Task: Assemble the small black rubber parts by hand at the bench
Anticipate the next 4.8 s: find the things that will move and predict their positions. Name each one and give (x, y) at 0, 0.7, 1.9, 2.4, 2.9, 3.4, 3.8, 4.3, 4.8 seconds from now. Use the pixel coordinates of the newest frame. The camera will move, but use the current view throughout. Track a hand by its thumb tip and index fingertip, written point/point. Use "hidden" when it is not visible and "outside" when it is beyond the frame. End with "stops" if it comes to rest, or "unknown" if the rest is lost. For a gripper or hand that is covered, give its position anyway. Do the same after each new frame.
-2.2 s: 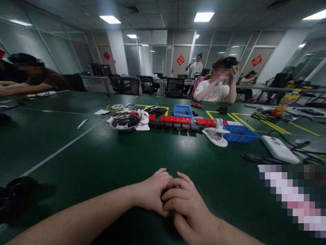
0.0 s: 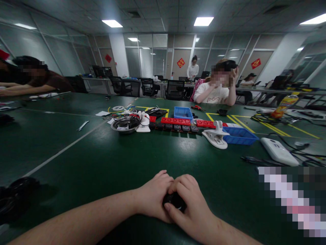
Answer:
black round cap: (175, 201) (174, 205) (174, 206) (176, 198) (167, 198) (177, 199) (172, 202) (168, 199) (177, 198)
left hand: (172, 222)/(176, 196) (176, 227)/(184, 195) (177, 222)/(181, 195) (175, 219)/(179, 195) (175, 216)/(179, 196) (179, 223)/(180, 192) (172, 219)/(177, 198) (173, 221)/(179, 196) (179, 219)/(179, 195)
right hand: (170, 202)/(171, 198) (174, 210)/(164, 202) (173, 213)/(164, 203) (169, 199)/(172, 195) (178, 217)/(169, 225) (169, 201)/(172, 195) (179, 209)/(171, 208) (181, 218)/(169, 222) (170, 199)/(171, 196)

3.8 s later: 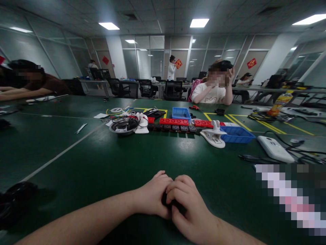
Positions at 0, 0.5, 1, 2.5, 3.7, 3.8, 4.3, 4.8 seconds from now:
black threaded round part: hidden hidden hidden (167, 198) (167, 180) (165, 176) stops
black round cap: (171, 202) (166, 198) (175, 198) (174, 197) (181, 175) (179, 173) (181, 176) (176, 181)
left hand: (171, 219)/(176, 198) (172, 221)/(178, 195) (178, 218)/(178, 194) (174, 216)/(178, 193) (174, 191)/(171, 177) (172, 184)/(168, 175) (173, 189)/(165, 162) (172, 188)/(166, 165)
right hand: (177, 208)/(170, 208) (180, 217)/(168, 222) (168, 199)/(170, 195) (170, 201)/(168, 191) (179, 177)/(177, 173) (179, 176)/(181, 178) (179, 177)/(178, 164) (174, 186)/(167, 172)

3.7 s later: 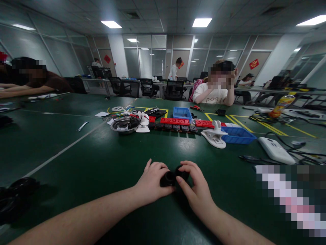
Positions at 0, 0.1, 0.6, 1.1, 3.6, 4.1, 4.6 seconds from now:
black round cap: (182, 174) (180, 172) (181, 175) (177, 179) stops
left hand: (174, 189)/(172, 176) (172, 183)/(168, 174) (173, 188)/(166, 162) (172, 187)/(167, 164) unknown
right hand: (180, 176)/(178, 172) (179, 175)/(181, 177) (180, 176)/(178, 163) (174, 184)/(168, 171) unknown

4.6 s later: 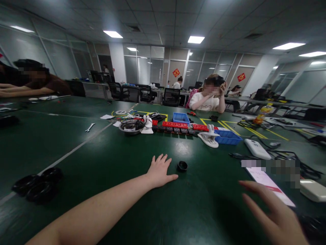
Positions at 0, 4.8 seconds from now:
right hand: (230, 191)/(226, 180) (180, 196)/(173, 186)

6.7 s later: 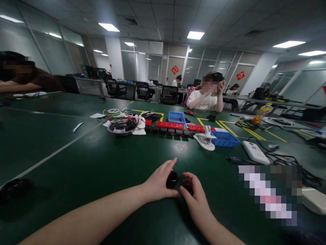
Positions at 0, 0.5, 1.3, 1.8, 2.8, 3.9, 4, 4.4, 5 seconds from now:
black round fitting with cap: (172, 180) (171, 180) (171, 179) (167, 182) (172, 183) (167, 183) (167, 184) (170, 187) (172, 183)
left hand: (179, 196)/(178, 160) (174, 195)/(174, 176) (171, 190)/(172, 176) (167, 195)/(177, 179) (171, 199)/(179, 173) (168, 198)/(175, 183) (169, 198)/(175, 183) (171, 200)/(178, 176) (172, 199)/(169, 180)
right hand: (183, 187)/(184, 176) (177, 181)/(177, 169) (170, 181)/(166, 169) (173, 188)/(161, 183) (171, 184)/(168, 173) (175, 186)/(164, 187) (175, 187)/(165, 189) (169, 191)/(163, 182) (169, 181)/(170, 179)

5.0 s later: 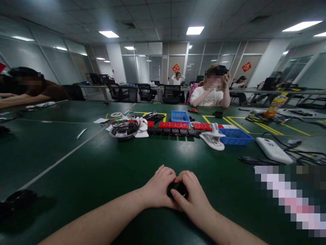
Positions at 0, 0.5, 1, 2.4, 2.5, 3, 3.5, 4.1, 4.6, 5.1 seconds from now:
black round fitting with cap: (178, 191) (176, 193) (172, 195) (175, 193) (172, 193) (176, 195) (178, 191) (172, 193) (178, 193) (177, 193)
left hand: (179, 209)/(174, 187) (175, 208)/(181, 189) (177, 211)/(179, 195) (177, 206)/(180, 189) (177, 207)/(180, 192) (177, 209)/(183, 185) (177, 205)/(178, 186) (176, 207)/(180, 191) (179, 210)/(184, 181) (179, 208)/(179, 189)
right hand: (174, 189)/(176, 186) (175, 190)/(169, 186) (182, 198)/(172, 206) (179, 192)/(170, 193) (181, 196)/(170, 199) (179, 199)/(170, 194) (173, 191)/(175, 186) (181, 200)/(173, 207) (175, 195)/(170, 186) (174, 190)/(174, 189)

